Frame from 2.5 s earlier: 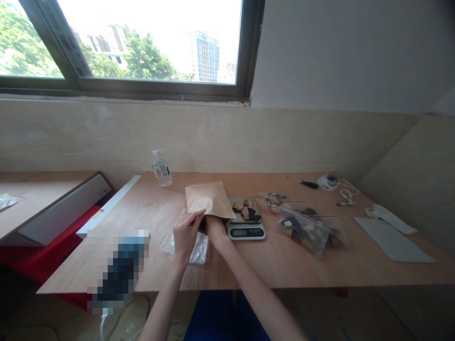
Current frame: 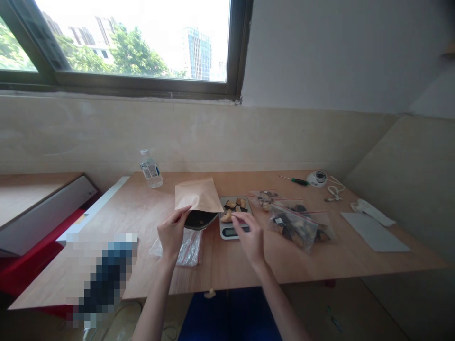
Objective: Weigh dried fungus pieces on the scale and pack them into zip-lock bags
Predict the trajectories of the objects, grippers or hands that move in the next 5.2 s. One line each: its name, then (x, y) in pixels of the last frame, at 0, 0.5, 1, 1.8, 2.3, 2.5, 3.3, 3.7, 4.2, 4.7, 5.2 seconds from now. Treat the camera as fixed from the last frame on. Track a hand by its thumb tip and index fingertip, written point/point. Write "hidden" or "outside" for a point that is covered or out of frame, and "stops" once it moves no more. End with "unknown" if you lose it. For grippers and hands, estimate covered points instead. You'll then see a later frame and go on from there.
brown kraft paper pouch: (197, 198) (205, 197) (209, 195) stops
small dark dried fungus piece: hidden hidden hidden hidden hidden (216, 224) (199, 222) (217, 237) (220, 239) (222, 215) (219, 231)
left hand: (189, 211)/(190, 207) (200, 223)/(201, 214) outside/(225, 306) (224, 333)/(231, 310) unknown
right hand: (235, 217)/(231, 215) (246, 203)/(243, 203) (255, 205)/(255, 200) (260, 216)/(260, 212) (260, 218)/(261, 212) (261, 218)/(261, 212) (262, 219)/(260, 211) (262, 217)/(261, 211) (262, 216)/(263, 213) (261, 215)/(260, 209) (264, 211)/(258, 210)

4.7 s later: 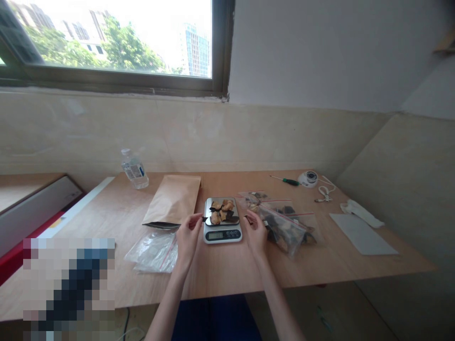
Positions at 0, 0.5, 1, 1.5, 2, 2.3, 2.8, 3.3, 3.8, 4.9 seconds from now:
clear zip-lock bag: hidden hidden hidden hidden hidden hidden hidden hidden (162, 247) (185, 259)
small dark dried fungus piece: (205, 219) (201, 235) hidden hidden hidden hidden hidden hidden hidden hidden
brown dried fungus slice: hidden hidden hidden (234, 207) (242, 211) (242, 211) (243, 210) hidden hidden hidden
left hand: (202, 219)/(202, 216) (197, 236)/(198, 232) (168, 229)/(162, 228) (168, 226)/(164, 225) (169, 226)/(165, 222) (168, 225)/(163, 225) (170, 253)/(171, 251) (173, 251)/(175, 249) (175, 251)/(176, 258) (195, 273)/(198, 263)
right hand: (246, 217)/(247, 211) (249, 214)/(244, 212) (245, 219)/(239, 216) (237, 203)/(233, 204) (250, 222)/(244, 218) (250, 222)/(245, 215) (242, 211)/(241, 208) (249, 221)/(244, 217) (251, 239)/(244, 240) (194, 262)/(195, 256)

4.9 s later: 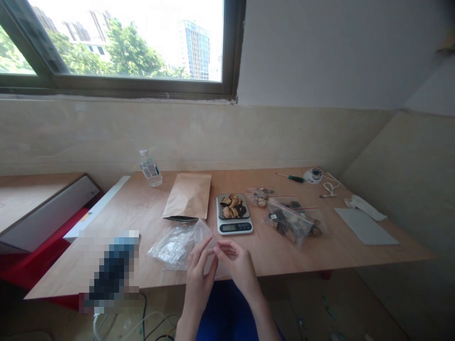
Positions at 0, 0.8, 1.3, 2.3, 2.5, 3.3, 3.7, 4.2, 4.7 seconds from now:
clear zip-lock bag: (206, 245) (248, 241) (260, 238) (271, 236) (272, 237) (210, 247) (206, 246) (201, 251) (182, 249)
left hand: (215, 257)/(217, 249) (188, 219)/(185, 219) (186, 218)/(183, 221) (219, 210)/(219, 213) (221, 209)/(218, 213) (218, 252)/(221, 254) (220, 254)/(223, 258) (198, 252)/(201, 259) (176, 255)/(182, 261)
right hand: (216, 247)/(214, 243) (264, 234)/(262, 234) (275, 233)/(273, 232) (287, 233)/(285, 233) (288, 234)/(285, 233) (225, 247)/(216, 244) (226, 249)/(220, 250) (238, 234)/(232, 236) (228, 218)/(224, 209)

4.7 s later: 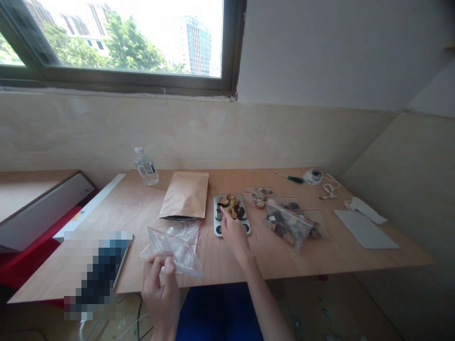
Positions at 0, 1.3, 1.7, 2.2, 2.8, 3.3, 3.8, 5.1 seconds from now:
left hand: (168, 260)/(175, 265) (171, 261)/(178, 266) (168, 261)/(175, 267) (167, 262)/(173, 268) (176, 260)/(180, 270) (179, 260)/(182, 270) (173, 259)/(177, 268) (177, 260)/(180, 270)
right hand: (225, 220)/(221, 210) (216, 219)/(219, 216) (225, 208)/(225, 210) (225, 202)/(228, 210) (264, 227)/(254, 238) (258, 226)/(249, 229) (228, 201)/(226, 204) (231, 199)/(230, 200)

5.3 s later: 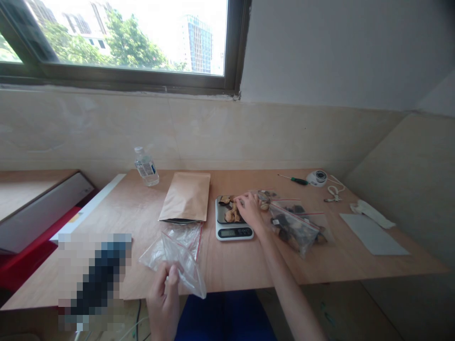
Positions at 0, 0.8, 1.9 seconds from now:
left hand: (176, 268)/(179, 279) (174, 264)/(175, 276) (173, 205)/(177, 202)
right hand: (237, 200)/(235, 202) (229, 202)/(231, 204) (218, 202)/(217, 204)

